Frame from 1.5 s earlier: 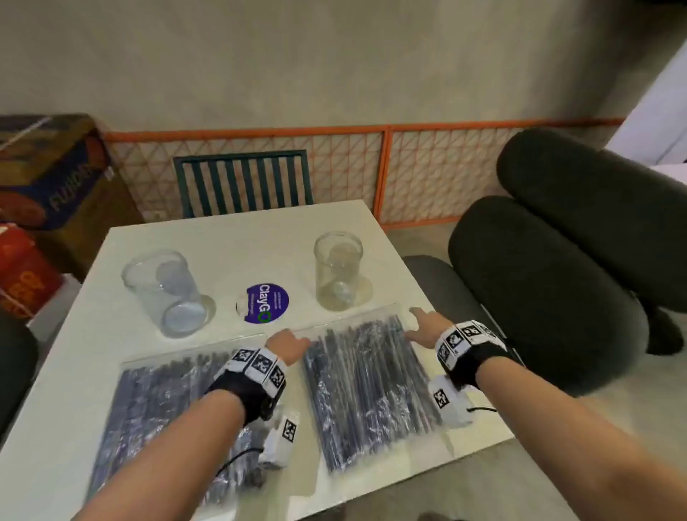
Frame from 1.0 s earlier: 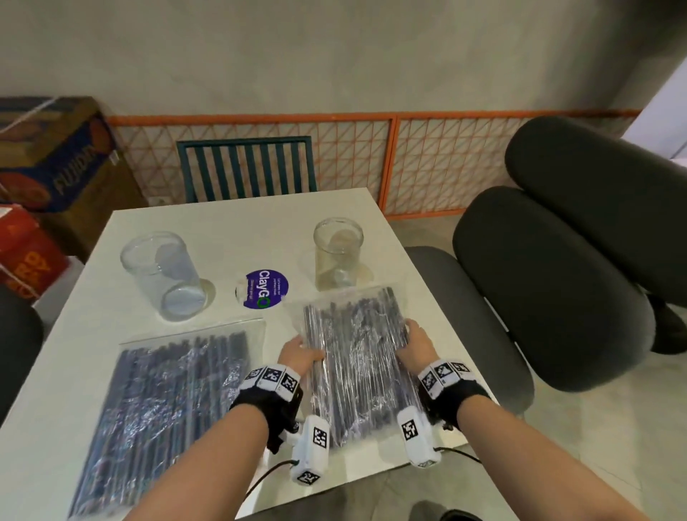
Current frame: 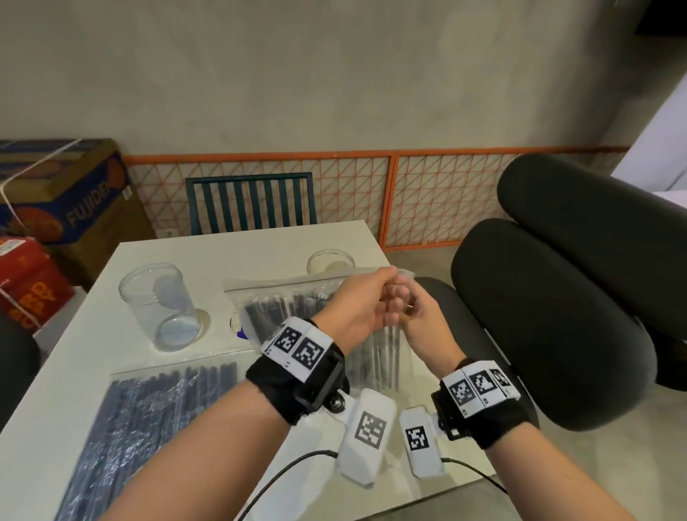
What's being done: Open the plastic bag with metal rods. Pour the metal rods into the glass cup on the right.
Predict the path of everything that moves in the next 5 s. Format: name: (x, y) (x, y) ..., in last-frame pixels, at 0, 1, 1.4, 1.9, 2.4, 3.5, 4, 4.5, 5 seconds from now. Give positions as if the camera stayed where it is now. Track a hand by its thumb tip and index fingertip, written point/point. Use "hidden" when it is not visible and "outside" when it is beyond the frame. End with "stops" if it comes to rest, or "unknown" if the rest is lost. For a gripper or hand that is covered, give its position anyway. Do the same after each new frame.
clear zip plastic bag: (320, 328) (327, 334) (332, 333) (342, 337) (343, 322) (354, 330) (351, 327) (348, 328) (361, 330)
bunch of thin dark metal rods: (322, 335) (327, 342) (332, 341) (342, 342) (343, 328) (353, 346) (350, 345) (347, 344) (361, 333)
left hand: (398, 266)/(409, 279) (400, 287)/(411, 298) (410, 293)/(422, 305) (379, 274)/(386, 288) (377, 275)/(391, 292) (328, 286)/(339, 294) (306, 284)/(318, 293) (315, 287)/(290, 260) (309, 300)/(315, 305)
right hand: (384, 305)/(380, 285) (415, 271)/(413, 278) (403, 273)/(397, 279) (401, 272)/(394, 280) (379, 270)/(374, 278) (357, 260)/(349, 265) (338, 264)/(332, 271) (347, 258)/(341, 265) (414, 287)/(409, 293)

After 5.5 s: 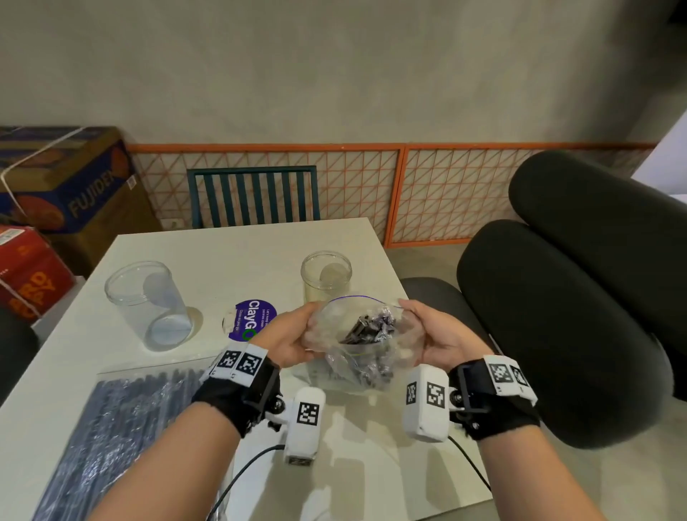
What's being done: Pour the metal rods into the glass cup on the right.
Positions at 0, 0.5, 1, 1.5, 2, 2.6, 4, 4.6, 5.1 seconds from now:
clear zip plastic bag: (363, 344) (346, 331) (347, 339) (362, 348) (351, 348) (352, 346) (314, 151) (327, 192) (330, 218)
bunch of thin dark metal rods: (367, 344) (351, 320) (358, 330) (367, 346) (356, 337) (356, 343) (282, 152) (320, 185) (323, 208)
left hand: (325, 302)/(326, 318) (329, 331)/(343, 331) (318, 353)/(329, 347) (319, 335)/(329, 339) (321, 333)/(306, 337) (332, 319)/(339, 333) (315, 174)/(294, 154) (328, 204)/(314, 187) (342, 225)/(324, 200)
right hand: (393, 302)/(401, 316) (375, 322)/(376, 318) (387, 357)/(381, 341) (392, 334)/(379, 339) (385, 333)/(379, 328) (384, 334)/(368, 330) (310, 213)/(318, 179) (325, 235)/(334, 201) (334, 252)/(338, 220)

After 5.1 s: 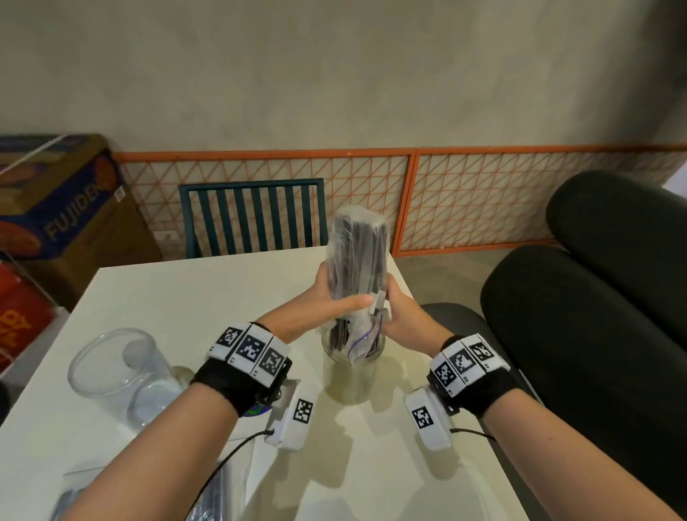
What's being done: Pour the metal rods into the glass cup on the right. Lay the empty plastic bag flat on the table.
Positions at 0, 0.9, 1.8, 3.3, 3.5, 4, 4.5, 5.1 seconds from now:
clear zip plastic bag: (356, 277) (357, 268) (340, 243) outside (406, 488) (422, 424) (429, 467) (413, 462)
bunch of thin dark metal rods: (356, 285) (352, 344) stops
left hand: (377, 296)/(348, 251) (383, 291)/(354, 232) (289, 225)/(319, 235) (383, 420)/(399, 405) (357, 387)/(385, 397) (340, 358)/(364, 374) (366, 432)/(365, 415) outside/(335, 501)
right hand: (362, 320)/(364, 274) (362, 350)/(372, 245) (438, 347)/(417, 314) (377, 382)/(397, 358) (489, 396)/(567, 289) (492, 482)/(487, 477) (501, 462)/(516, 491) (500, 518)/(491, 493)

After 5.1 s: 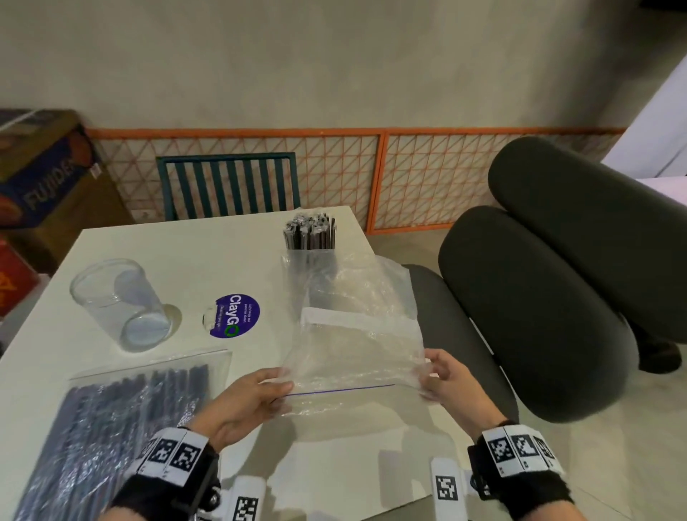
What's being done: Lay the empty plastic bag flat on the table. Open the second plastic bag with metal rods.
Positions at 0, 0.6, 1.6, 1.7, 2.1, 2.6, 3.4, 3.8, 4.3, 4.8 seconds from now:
clear zip plastic bag: (350, 333) (323, 410) stops
clear zip plastic bag: (120, 435) (120, 435) (120, 435) (120, 435) (120, 435) (135, 455) (77, 372) outside outside outside
bunch of thick dark metal rods: (118, 439) (118, 439) (118, 439) (118, 439) (118, 439) (133, 459) (74, 377) outside outside outside
left hand: (293, 388)/(295, 375) (271, 387)/(268, 365) (306, 432)/(304, 354) (302, 452)/(303, 367) (310, 391)/(287, 336) (98, 443)/(26, 443) (40, 335)/outside (124, 306)/(141, 335) (116, 318)/(132, 352) (86, 348)/(111, 353)
right hand: (416, 376)/(411, 360) (412, 374)/(402, 365) (352, 417)/(339, 346) (359, 437)/(341, 362) (313, 392)/(311, 329) (174, 393)/(228, 359) (162, 343)/(161, 301) (140, 355)/(123, 353) (136, 372)/(114, 386) (92, 395)/(114, 315)

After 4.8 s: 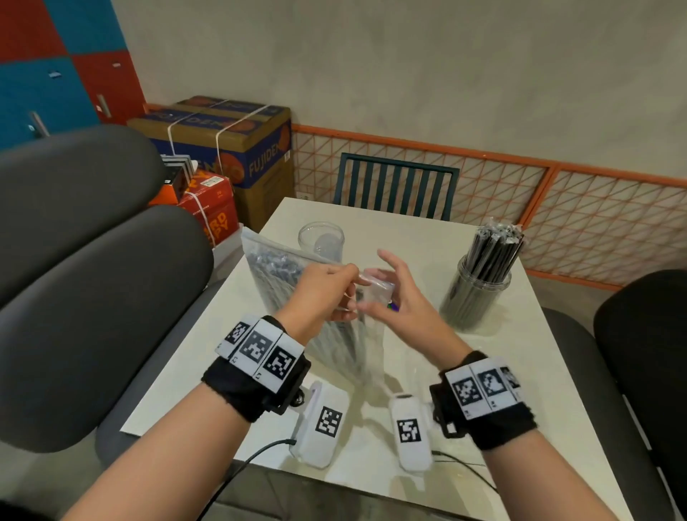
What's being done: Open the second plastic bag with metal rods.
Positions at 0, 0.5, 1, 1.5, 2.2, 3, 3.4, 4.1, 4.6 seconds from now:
clear zip plastic bag: (311, 306) (344, 322) (337, 319) (332, 306) (324, 323) (317, 323) (312, 327) (301, 314) (304, 314)
bunch of thick dark metal rods: (309, 310) (335, 324) (332, 322) (327, 312) (324, 330) (315, 330) (310, 332) (300, 317) (299, 310)
left hand: (356, 271)/(371, 280) (392, 286)/(392, 294) (393, 293)/(393, 299) (338, 272)/(348, 276) (309, 274)/(315, 277) (291, 254)/(297, 268) (289, 280)/(292, 291) (275, 250)/(275, 275) (269, 261)/(269, 260)
right hand: (355, 304)/(370, 256) (403, 285)/(402, 293) (387, 268)/(385, 271) (395, 256)/(384, 260) (351, 252)/(348, 257) (315, 255)/(311, 261) (324, 247)/(318, 254) (310, 250)/(305, 256) (309, 252)/(305, 257)

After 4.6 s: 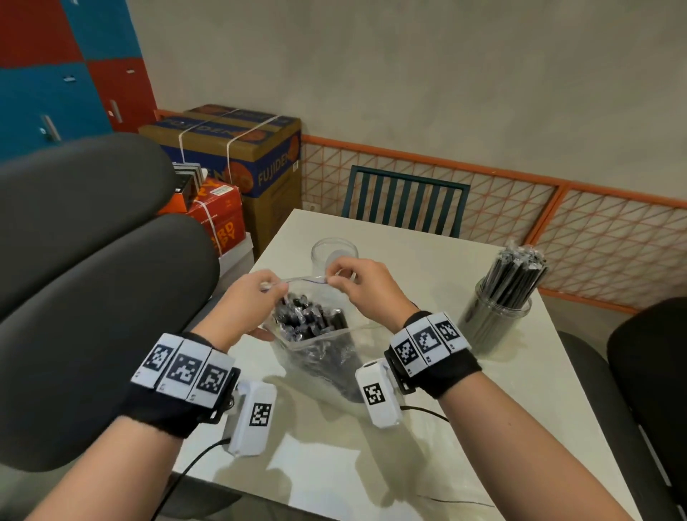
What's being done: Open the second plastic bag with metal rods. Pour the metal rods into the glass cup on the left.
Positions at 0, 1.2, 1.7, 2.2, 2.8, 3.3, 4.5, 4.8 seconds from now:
clear zip plastic bag: (325, 344) (339, 325) (327, 331) (336, 338) (343, 356) (378, 297) (337, 148) (332, 158)
bunch of thick dark metal rods: (320, 339) (338, 323) (327, 311) (334, 324) (338, 338) (361, 315) (344, 169) (337, 177)
left hand: (287, 282)/(286, 281) (306, 294)/(301, 309) (300, 329)/(304, 323) (310, 314)/(317, 329) (311, 349)/(313, 351) (336, 288)/(366, 287) (336, 171)/(325, 168) (328, 178)/(320, 171)
right hand: (329, 275)/(324, 280) (384, 285)/(380, 307) (349, 333)/(350, 320) (364, 311)/(361, 317) (372, 318)/(365, 348) (398, 278)/(394, 279) (348, 193)/(355, 156) (335, 196)/(346, 159)

